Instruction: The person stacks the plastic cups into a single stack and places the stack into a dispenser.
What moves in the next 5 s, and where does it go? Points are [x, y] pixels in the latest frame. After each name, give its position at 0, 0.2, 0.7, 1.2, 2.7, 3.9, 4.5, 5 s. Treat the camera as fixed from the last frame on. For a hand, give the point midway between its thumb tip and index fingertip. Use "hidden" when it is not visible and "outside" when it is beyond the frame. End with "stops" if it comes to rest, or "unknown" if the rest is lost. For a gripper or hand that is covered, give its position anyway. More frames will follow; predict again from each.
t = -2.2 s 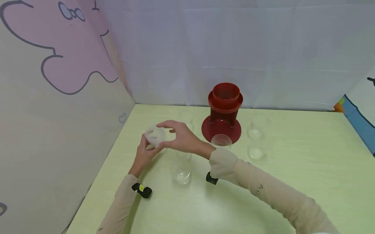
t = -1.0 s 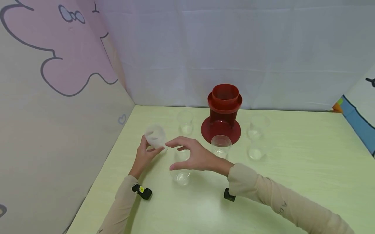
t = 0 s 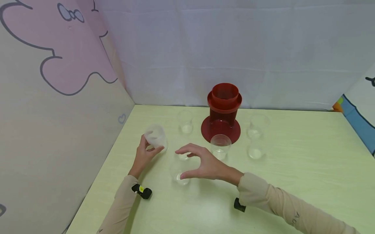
clear plastic cup: [181, 173] [181, 173] [181, 173] [181, 173] [181, 168] [179, 161] [176, 155] [171, 149]
right hand: [177, 165] [178, 166] [180, 168] [181, 168] [181, 168] [178, 160] [175, 155] [170, 149]

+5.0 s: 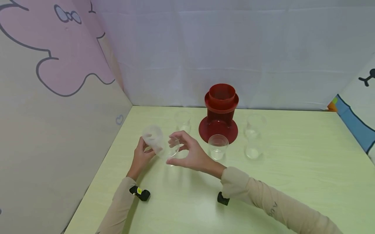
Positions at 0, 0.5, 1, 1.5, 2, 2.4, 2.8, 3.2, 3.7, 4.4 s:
clear plastic cup: [168, 149] [165, 144] [162, 140] [158, 137] [155, 132] [152, 130] [149, 127] [148, 125] [149, 127] [150, 133]
right hand: [168, 149] [164, 143] [161, 138] [158, 134] [154, 130] [152, 127] [150, 123] [148, 121] [148, 123] [150, 128]

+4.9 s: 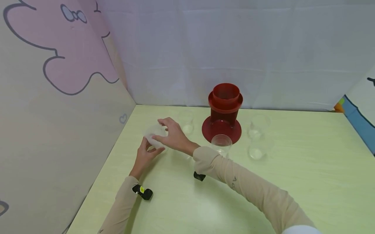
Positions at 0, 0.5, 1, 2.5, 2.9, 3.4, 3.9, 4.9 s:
right hand: [154, 129] [157, 130] [158, 131] [172, 137] [176, 138] [180, 143] [183, 146] [183, 145]

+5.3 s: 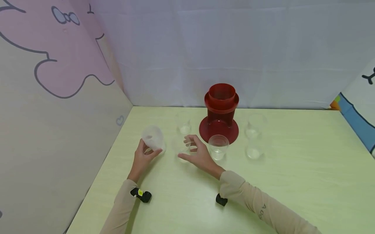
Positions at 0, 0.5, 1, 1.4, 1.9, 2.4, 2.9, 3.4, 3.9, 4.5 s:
clear plastic cup: [182, 148] [180, 146] [178, 145] [178, 143] [177, 140] [175, 136] [174, 133] [171, 130] [168, 128] [165, 125]
right hand: [180, 146] [179, 144] [178, 143] [178, 141] [176, 138] [175, 135] [173, 132] [171, 128] [168, 126] [165, 122]

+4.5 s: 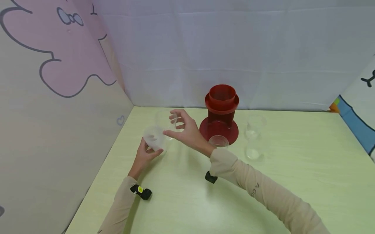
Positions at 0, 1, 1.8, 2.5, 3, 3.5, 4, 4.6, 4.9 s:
clear plastic cup: [166, 124] [156, 121] [149, 123] [150, 128] [152, 131] [154, 134] [154, 136] stops
right hand: [166, 122] [156, 119] [148, 118] [148, 125] [153, 126] [153, 129] [154, 132] [156, 134] [158, 133]

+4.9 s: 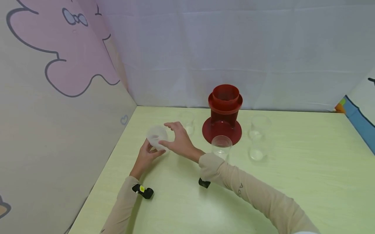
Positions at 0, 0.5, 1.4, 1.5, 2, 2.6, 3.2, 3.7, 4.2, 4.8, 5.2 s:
right hand: [161, 133] [169, 129] [185, 124] [185, 124] [188, 121] [184, 122] stops

